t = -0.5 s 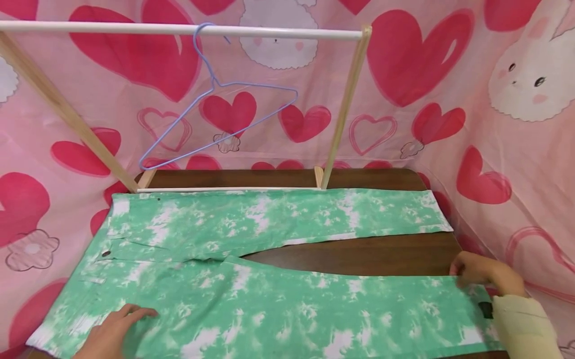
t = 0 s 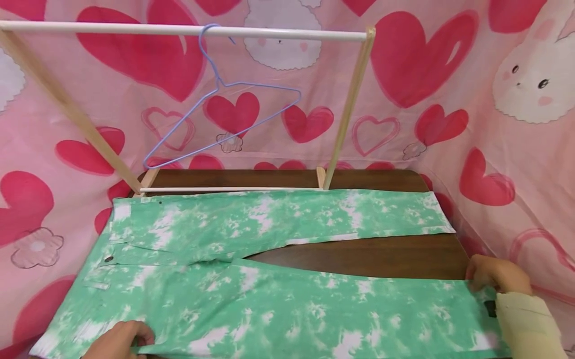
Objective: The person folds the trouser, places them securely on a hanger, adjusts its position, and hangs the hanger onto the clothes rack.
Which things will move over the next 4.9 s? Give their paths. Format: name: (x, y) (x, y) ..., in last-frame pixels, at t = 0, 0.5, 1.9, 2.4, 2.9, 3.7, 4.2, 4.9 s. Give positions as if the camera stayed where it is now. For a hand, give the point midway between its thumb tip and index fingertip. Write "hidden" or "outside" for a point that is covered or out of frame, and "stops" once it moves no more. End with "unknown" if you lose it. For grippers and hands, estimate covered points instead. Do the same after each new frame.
green and white tie-dye trousers: (239, 271) (237, 270) (240, 271) (239, 270) (243, 269) (248, 266) (246, 266) (254, 274)

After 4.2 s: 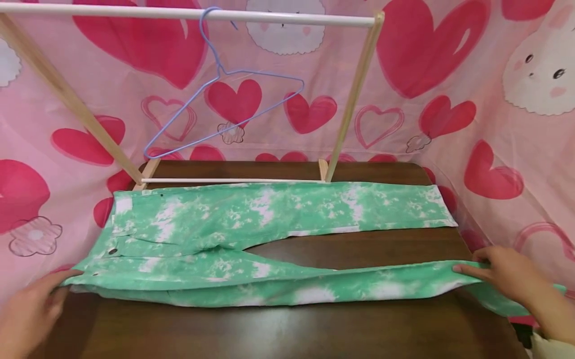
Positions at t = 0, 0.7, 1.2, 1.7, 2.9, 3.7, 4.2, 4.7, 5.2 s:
green and white tie-dye trousers: (247, 257) (255, 266) (264, 256) (270, 241) (273, 234) stops
left hand: (67, 279) (53, 256) (49, 250) (65, 234) (95, 226) (103, 225) (103, 222) (109, 224) (137, 223)
right hand: (471, 275) (487, 282) (497, 254) (488, 249) (475, 228) (477, 232) (477, 225) (482, 238) (436, 226)

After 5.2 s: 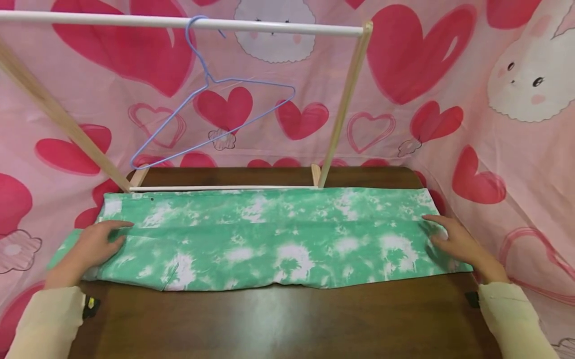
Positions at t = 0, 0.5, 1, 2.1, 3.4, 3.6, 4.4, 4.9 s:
green and white tie-dye trousers: (268, 238) (268, 238) (263, 239) (264, 235) (264, 230) (264, 230) (260, 226) (260, 227)
left hand: (123, 235) (123, 231) (123, 227) (132, 223) (127, 219) (122, 217) (136, 210) (155, 230)
right hand: (429, 231) (401, 229) (404, 228) (435, 221) (448, 212) (451, 205) (442, 202) (442, 188)

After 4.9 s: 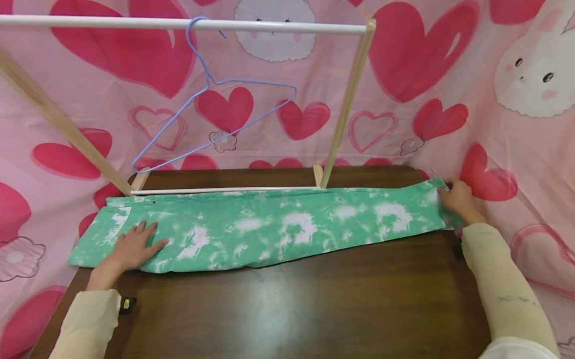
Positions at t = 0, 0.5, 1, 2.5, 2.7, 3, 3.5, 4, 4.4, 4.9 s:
left hand: (157, 234) (157, 233) (156, 233) (127, 208) (125, 204) (123, 197) (130, 198) (130, 199) (126, 192) (138, 204)
right hand: (446, 187) (449, 200) (449, 208) (395, 194) (398, 192) (402, 188) (395, 185) (393, 188) stops

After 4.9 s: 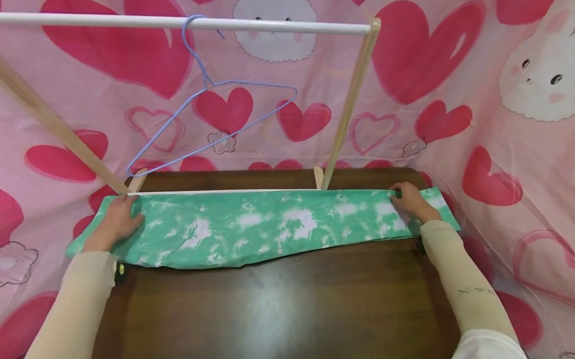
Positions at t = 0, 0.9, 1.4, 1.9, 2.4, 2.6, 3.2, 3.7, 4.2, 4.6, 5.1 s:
left hand: (135, 207) (150, 234) (150, 234) (161, 231) (259, 247) (273, 252) (267, 248) (245, 245) (218, 252) (195, 250) (193, 262)
right hand: (393, 194) (411, 237) (414, 236) (391, 223) (344, 215) unknown

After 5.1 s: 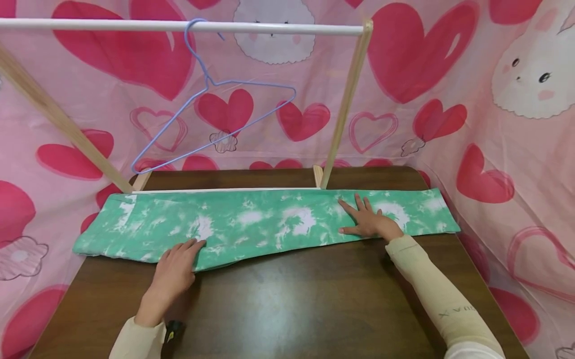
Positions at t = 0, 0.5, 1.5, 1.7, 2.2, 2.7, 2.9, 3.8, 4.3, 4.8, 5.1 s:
left hand: (195, 257) (196, 260) (210, 262) (211, 255) (218, 249) (218, 250) unknown

